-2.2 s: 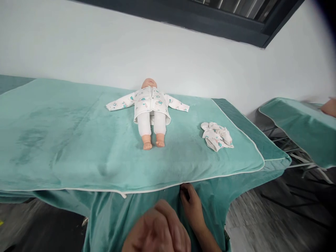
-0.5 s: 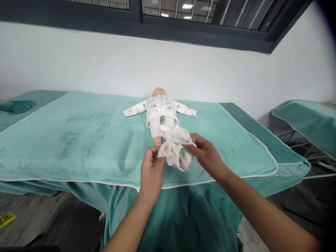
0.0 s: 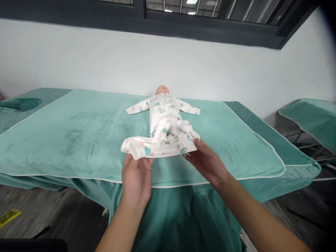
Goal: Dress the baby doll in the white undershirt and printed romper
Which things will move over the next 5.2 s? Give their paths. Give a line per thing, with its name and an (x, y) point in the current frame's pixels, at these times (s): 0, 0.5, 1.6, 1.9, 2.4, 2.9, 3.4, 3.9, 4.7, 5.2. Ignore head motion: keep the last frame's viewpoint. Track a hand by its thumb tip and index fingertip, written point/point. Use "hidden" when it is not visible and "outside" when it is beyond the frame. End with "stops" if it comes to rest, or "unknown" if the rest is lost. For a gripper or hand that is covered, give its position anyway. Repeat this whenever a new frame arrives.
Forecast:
white printed baby pants: (164, 142) (189, 152) (162, 164) (162, 166) (165, 149) (167, 154) (166, 157) (171, 167) (171, 171) (181, 170)
left hand: (142, 146)/(143, 140) (162, 171)/(159, 163) (144, 61)/(149, 83) (155, 122)/(154, 122) (177, 116)/(173, 127) (172, 124)/(171, 135) (168, 132)/(173, 128) (168, 153)/(176, 147) (168, 158)/(171, 151) (172, 163)/(176, 152)
right hand: (197, 138)/(188, 135) (208, 135)/(195, 126) (182, 124)/(173, 120) (173, 117)/(176, 123) (183, 102)/(178, 109) (175, 136)/(169, 137) (174, 147)/(164, 146) (187, 132)/(178, 134) (186, 169)/(177, 168) (189, 146)/(181, 144)

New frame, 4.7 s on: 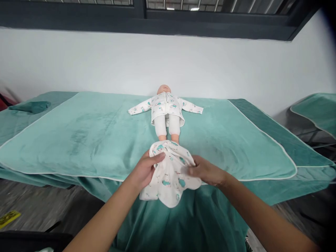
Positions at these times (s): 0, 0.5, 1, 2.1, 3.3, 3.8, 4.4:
white printed baby pants: (170, 172) (180, 171) (170, 153) (169, 128) (163, 122) (167, 124) (167, 125)
left hand: (168, 158)/(171, 151) (171, 164)/(177, 152) (172, 138)/(171, 141) (170, 112)/(171, 110) (166, 106)/(164, 108) (168, 108)/(168, 111) (167, 113)/(166, 120)
right hand: (185, 170)/(176, 168) (189, 146)/(181, 144) (179, 140)/(179, 136) (184, 120)/(182, 121) (168, 115)/(170, 119) (173, 105)/(165, 108) (168, 115)/(167, 112)

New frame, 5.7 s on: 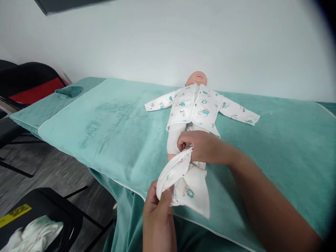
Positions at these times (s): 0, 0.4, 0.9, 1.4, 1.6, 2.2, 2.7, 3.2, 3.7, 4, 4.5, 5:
white printed baby pants: (185, 182) (180, 174) (180, 169) (173, 159) (178, 146) (179, 144) (184, 146) (184, 146) (184, 146) (184, 146) (183, 150) (185, 144)
white printed baby shirt: (195, 107) (195, 107) (195, 107) (195, 107) (195, 107) (195, 107) (194, 99) (196, 98) (192, 108) (192, 102) stops
left hand: (172, 180)/(170, 176) (165, 169)/(169, 163) (168, 159)/(170, 153) (164, 133)/(163, 138) (165, 117)/(164, 128) (168, 111)/(166, 119) (186, 119)/(188, 111) (183, 110)/(186, 109) (148, 104)/(145, 103) (175, 123)/(176, 123) (172, 137)/(170, 135) (174, 123)/(177, 119)
right hand: (185, 154)/(183, 152) (187, 150)/(182, 149) (181, 150)/(186, 153) (180, 144)/(185, 149) (183, 136)/(187, 139) (184, 128)/(188, 132) (196, 118)/(199, 123) (196, 119)/(196, 122) (253, 122)/(256, 132) (221, 128)/(222, 135) (203, 149)/(206, 144) (211, 140)/(213, 140)

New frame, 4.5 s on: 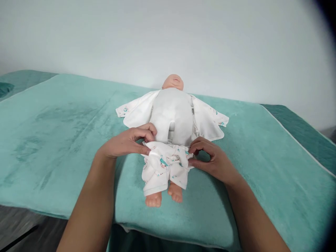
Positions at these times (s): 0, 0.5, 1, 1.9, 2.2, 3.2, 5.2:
white printed baby pants: (166, 164) (167, 155) (169, 158) (172, 156) (179, 155) (173, 142) (171, 140)
left hand: (152, 153)/(149, 151) (153, 135)/(157, 130) (152, 145)/(145, 142) (143, 139)/(139, 143) (144, 135)/(143, 142) (149, 114)/(147, 120) (151, 111)/(152, 114)
right hand: (188, 162)/(190, 156) (194, 149)/(197, 150) (193, 144)/(194, 143) (208, 143)/(205, 141) (215, 135)/(216, 130) (192, 125)/(195, 115) (187, 123)/(183, 121)

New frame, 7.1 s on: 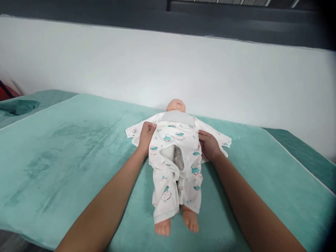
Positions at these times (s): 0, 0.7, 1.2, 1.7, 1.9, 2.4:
left hand: (157, 125)/(154, 128) (162, 120)/(160, 124) (165, 117)/(163, 120) (163, 115)/(163, 120) (159, 123)/(161, 123) (165, 139)/(165, 134)
right hand: (194, 134)/(193, 136) (187, 125)/(192, 129) (185, 118)/(190, 120) (187, 118)/(189, 119) (192, 125)/(193, 127) (193, 135)/(191, 136)

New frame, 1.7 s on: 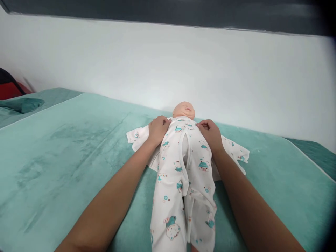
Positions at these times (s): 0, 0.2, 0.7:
left hand: (169, 120)/(168, 125) (164, 129)/(166, 129) (170, 149)/(170, 143)
right hand: (196, 125)/(199, 126) (203, 133)/(203, 135) (204, 146)/(200, 146)

